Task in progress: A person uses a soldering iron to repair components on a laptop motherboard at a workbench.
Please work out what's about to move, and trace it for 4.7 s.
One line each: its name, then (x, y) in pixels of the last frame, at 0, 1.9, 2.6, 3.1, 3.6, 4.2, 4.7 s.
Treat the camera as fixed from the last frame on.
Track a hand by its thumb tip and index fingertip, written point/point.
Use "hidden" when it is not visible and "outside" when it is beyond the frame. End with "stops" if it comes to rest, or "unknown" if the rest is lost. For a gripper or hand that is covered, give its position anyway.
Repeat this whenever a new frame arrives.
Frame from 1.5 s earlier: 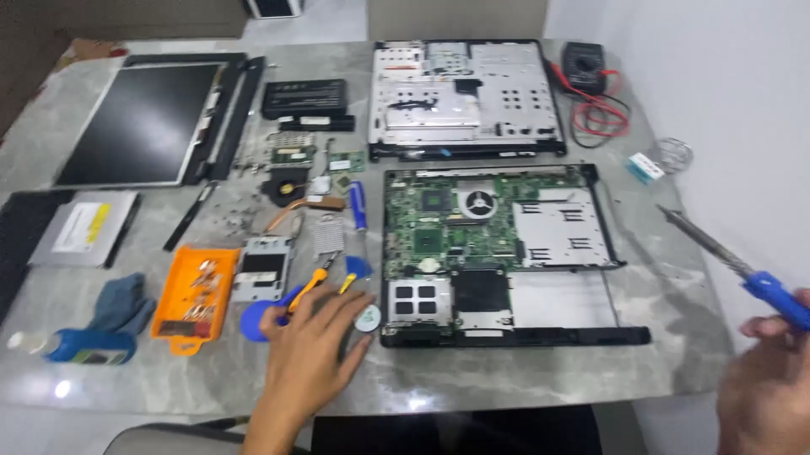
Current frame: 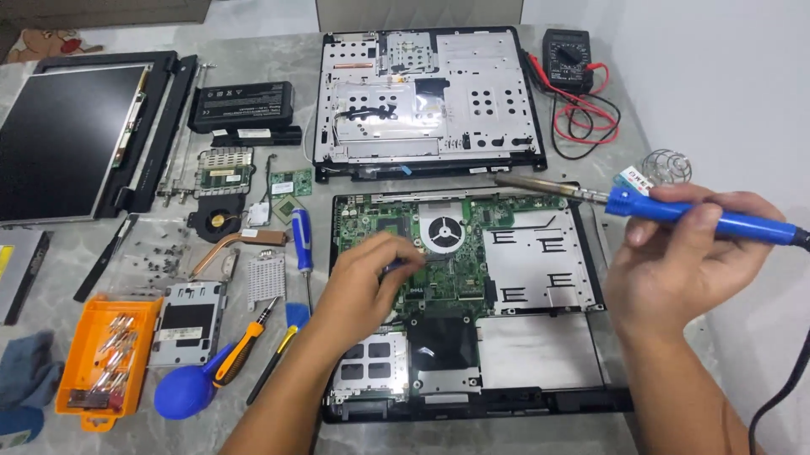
blue-handled soldering iron: (635, 205) (651, 228) (598, 265) (581, 272) (587, 268) (572, 271) (569, 272)
left hand: (412, 268)/(424, 263) (382, 277)/(389, 278) (409, 297)/(431, 300) (425, 288)/(433, 287) (435, 287)/(439, 285) (427, 295)/(445, 288) (427, 295)/(450, 288)
right hand: (708, 206)/(726, 209) (690, 210)/(689, 211) (643, 215)/(632, 250) (626, 221)/(654, 231) (630, 211)/(660, 226) (613, 217)/(640, 229) (609, 218)/(638, 230)

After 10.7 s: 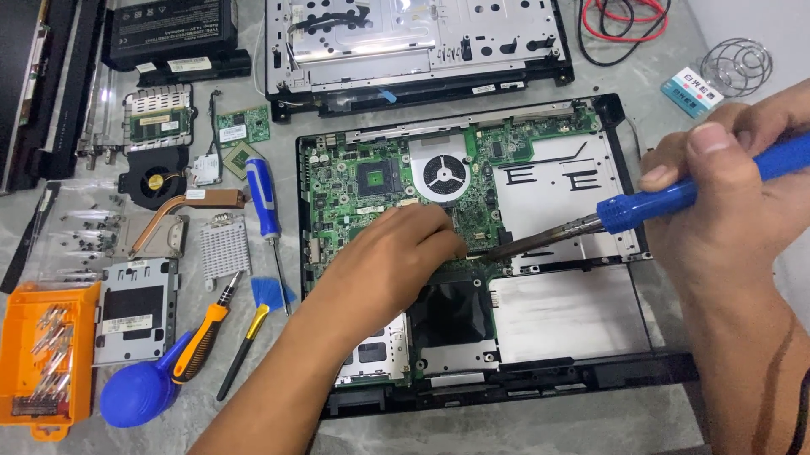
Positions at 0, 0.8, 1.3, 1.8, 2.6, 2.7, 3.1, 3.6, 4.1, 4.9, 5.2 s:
blue-handled soldering iron: (626, 212) (628, 207) (627, 207) (631, 204) (627, 209) (629, 209) (642, 208) (636, 209) (629, 211) (630, 210) (623, 213)
right hand: (702, 125)/(748, 141) (709, 123)/(752, 140) (708, 119)/(750, 140) (716, 122)/(753, 137) (708, 123)/(748, 137) (708, 122)/(750, 138) (721, 125)/(763, 140) (714, 123)/(756, 136) (702, 123)/(746, 137) (705, 121)/(746, 137) (695, 125)/(742, 139)

